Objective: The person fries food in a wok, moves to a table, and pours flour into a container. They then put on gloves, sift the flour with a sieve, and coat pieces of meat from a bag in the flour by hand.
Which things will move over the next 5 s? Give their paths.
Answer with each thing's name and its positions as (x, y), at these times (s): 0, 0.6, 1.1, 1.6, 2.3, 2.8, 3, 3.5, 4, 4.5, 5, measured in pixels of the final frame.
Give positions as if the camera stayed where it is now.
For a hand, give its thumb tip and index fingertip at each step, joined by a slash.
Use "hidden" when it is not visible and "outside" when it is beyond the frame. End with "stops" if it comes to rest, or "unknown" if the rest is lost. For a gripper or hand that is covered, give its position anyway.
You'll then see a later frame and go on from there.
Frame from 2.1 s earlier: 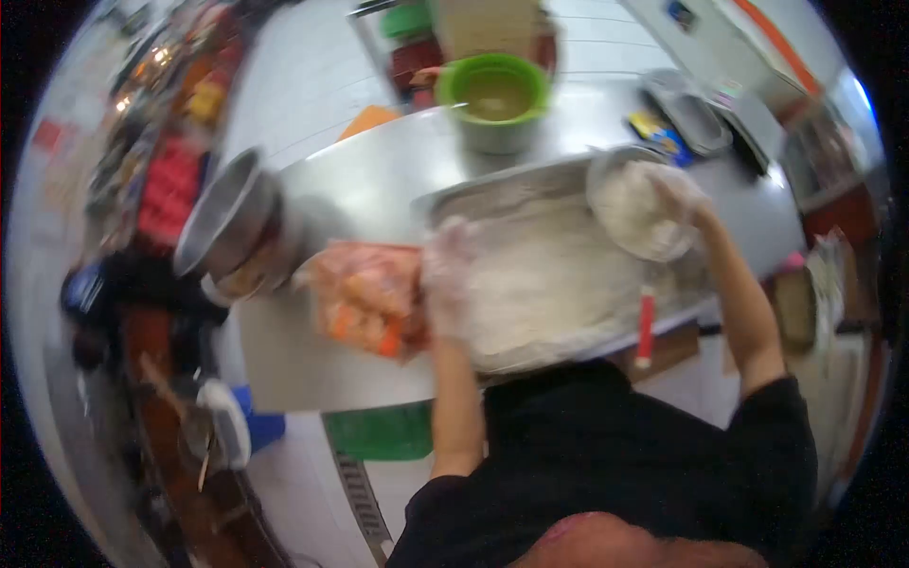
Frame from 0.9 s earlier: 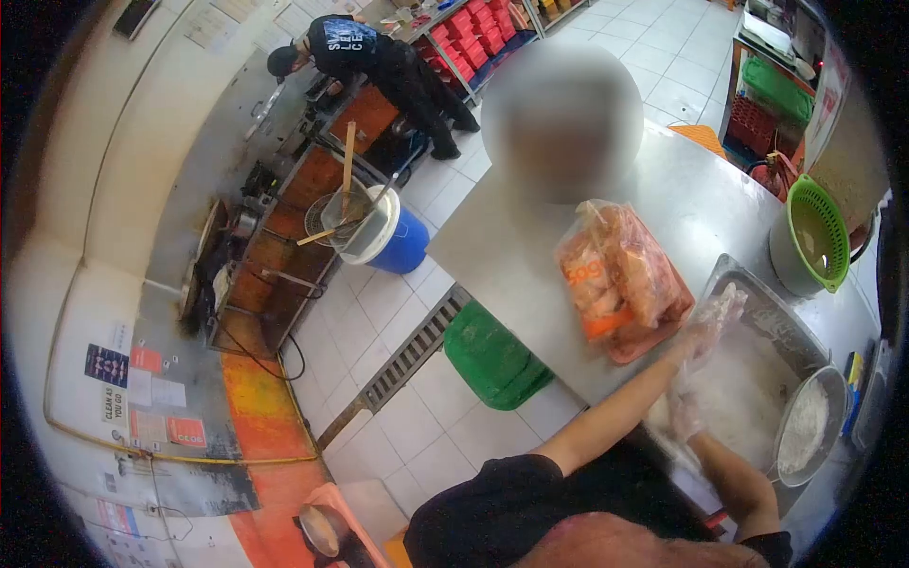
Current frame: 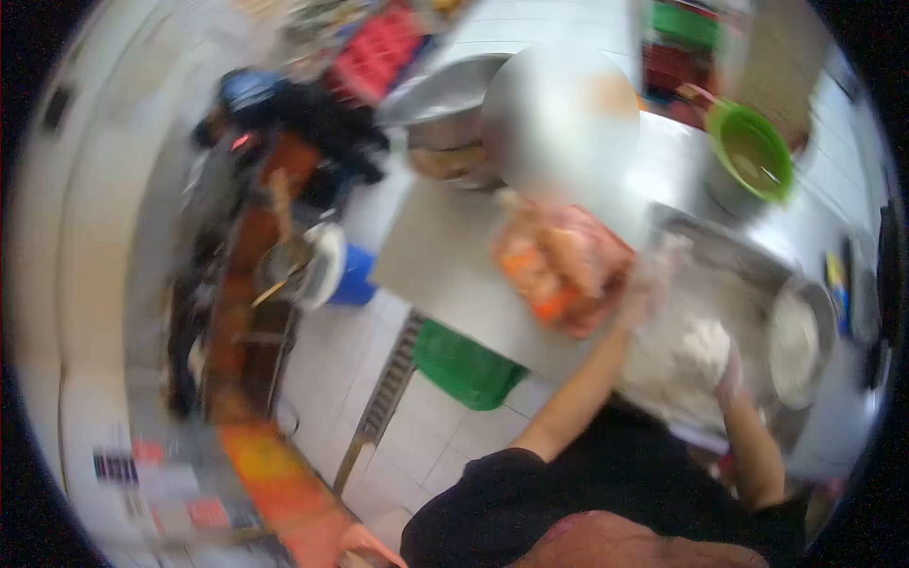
right hand: (705, 341)/(688, 332) (838, 312)/(826, 314) (652, 293)/(658, 282) (687, 349)/(690, 321) (637, 369)/(631, 369) (653, 349)/(643, 342) (698, 331)/(678, 326) (825, 314)/(823, 309) (661, 300)/(663, 291) (695, 373)/(703, 362) (630, 339)/(626, 337)

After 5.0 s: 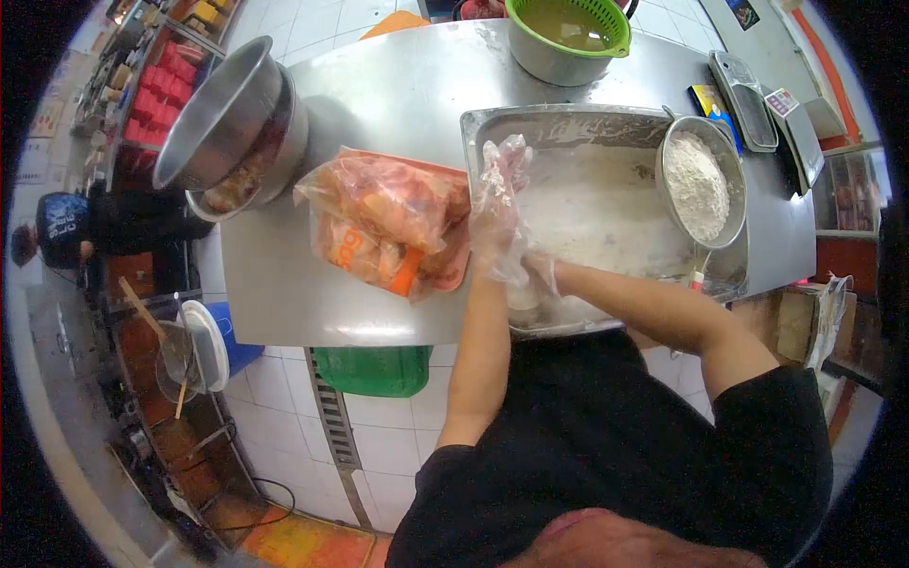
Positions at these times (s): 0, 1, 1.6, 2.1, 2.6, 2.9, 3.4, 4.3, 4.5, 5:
metal mesh sieve with red handle: (702, 183) (702, 183) (691, 174) (683, 166) (619, 198) (616, 215) (624, 207) (607, 194) (595, 198) (604, 196)
left hand: (496, 160)/(514, 145) (640, 160)/(642, 166) (708, 199)/(710, 183) (574, 144)/(576, 119) (501, 158)/(500, 145) (482, 161)/(481, 145) (480, 163)/(475, 144) (486, 158)/(490, 143) (498, 162)/(498, 145) (499, 160)/(501, 145)
right hand: (513, 264)/(508, 262) (734, 166)/(722, 144) (739, 212)/(728, 201) (691, 223)/(682, 230) (680, 253)/(676, 236) (673, 268)/(671, 260) (674, 259)/(670, 245) (678, 253)/(674, 225) (679, 249)/(673, 232) (685, 245)/(676, 228)

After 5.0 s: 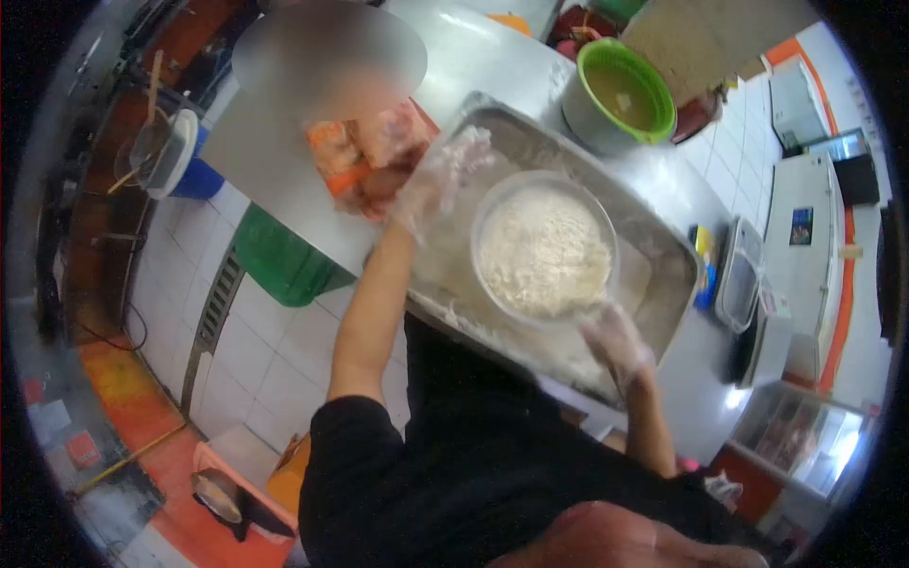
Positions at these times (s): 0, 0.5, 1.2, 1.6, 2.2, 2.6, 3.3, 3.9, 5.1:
metal mesh sieve with red handle: (545, 248) (537, 256) (534, 261) (547, 273) (541, 264) (526, 249) (540, 264) (538, 271) (552, 290)
left hand: (465, 139)/(481, 136) (467, 145)/(479, 138) (479, 159)/(491, 148) (474, 149)/(484, 139) (472, 152)/(484, 144) (470, 147)/(485, 137) (465, 152)/(481, 142) (469, 149)/(480, 142) (454, 157)/(473, 135)
right hand: (585, 331)/(589, 316) (586, 349)/(592, 335) (584, 359)/(574, 335) (585, 344)/(585, 322) (576, 358)/(585, 327) (574, 345)/(584, 321) (574, 347)/(582, 333) (569, 351)/(572, 333) (567, 357)/(579, 339)

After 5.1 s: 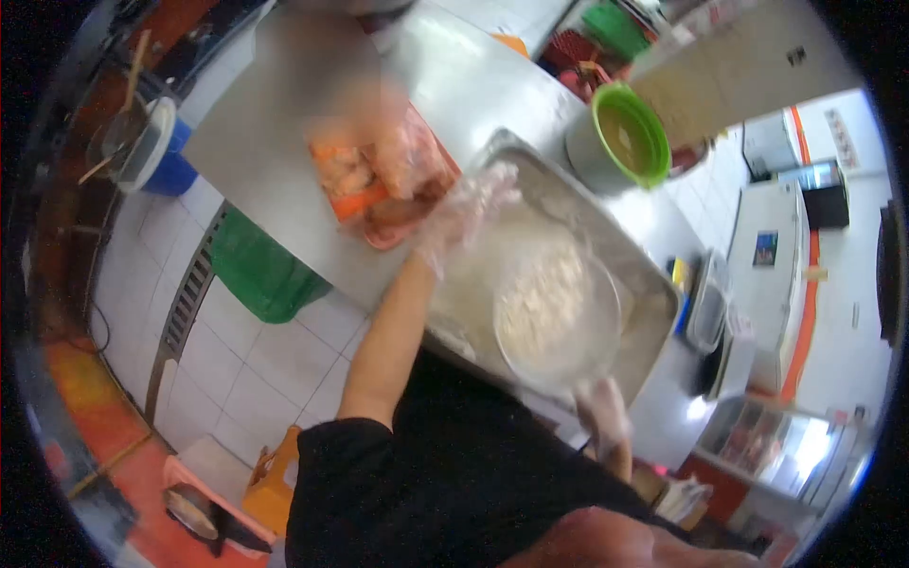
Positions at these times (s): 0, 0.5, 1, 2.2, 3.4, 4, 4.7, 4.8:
metal mesh sieve with red handle: (557, 315) (557, 305) (550, 296) (601, 290) (595, 294) (598, 299) (599, 299) (613, 305)
left hand: (493, 191)/(504, 167) (491, 181)/(504, 171) (491, 183)/(504, 169) (500, 182)/(517, 180) (507, 183)/(524, 185) unknown
right hand: (572, 376)/(580, 360) (583, 384)/(591, 357) (572, 373)/(577, 358) (558, 383)/(561, 386) (552, 386)/(553, 388) (559, 384)/(556, 382) (563, 374)/(567, 375) (565, 377)/(567, 372)

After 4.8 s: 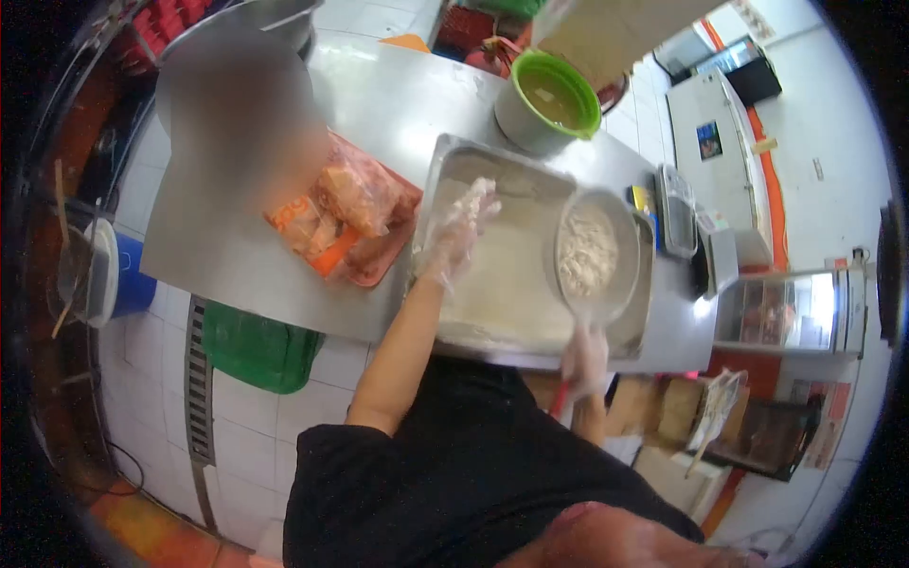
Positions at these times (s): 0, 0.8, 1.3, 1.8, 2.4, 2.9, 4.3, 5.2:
right hand: (580, 334)/(580, 328) (589, 366)/(596, 348) (583, 332)/(584, 327) (582, 337)/(582, 340) (573, 360)/(581, 342) (575, 350)/(583, 344) (581, 338)/(585, 339) (587, 338)/(587, 336)

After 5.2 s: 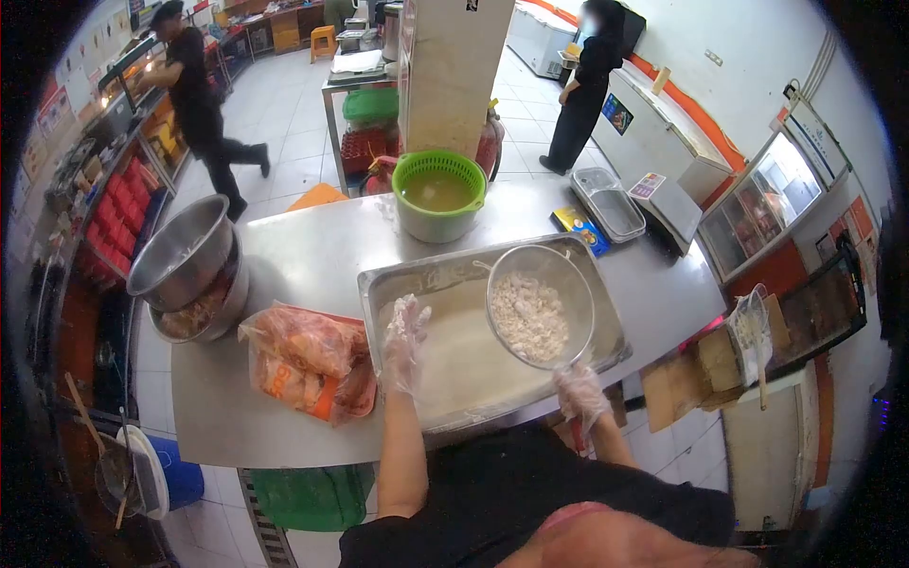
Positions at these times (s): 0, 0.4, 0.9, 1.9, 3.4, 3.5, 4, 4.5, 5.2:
metal mesh sieve with red handle: (541, 307) (536, 314) (524, 322) (535, 321) (533, 296) (510, 299) (505, 285) (514, 277) (346, 488)
left hand: (400, 309)/(407, 299) (399, 308)/(406, 299) (398, 308)/(407, 298) (410, 305)/(417, 300) (420, 301)/(419, 288) (422, 300)/(421, 286) (415, 295)/(417, 278) (362, 485)/(351, 447) outside
right hand: (555, 374)/(559, 371) (558, 379)/(562, 373) (553, 388)/(553, 382) (560, 376)/(563, 364) (548, 382)/(542, 371) (545, 381)/(540, 368) (525, 365)/(523, 354) (534, 355)/(528, 342) (428, 541)/(416, 509)

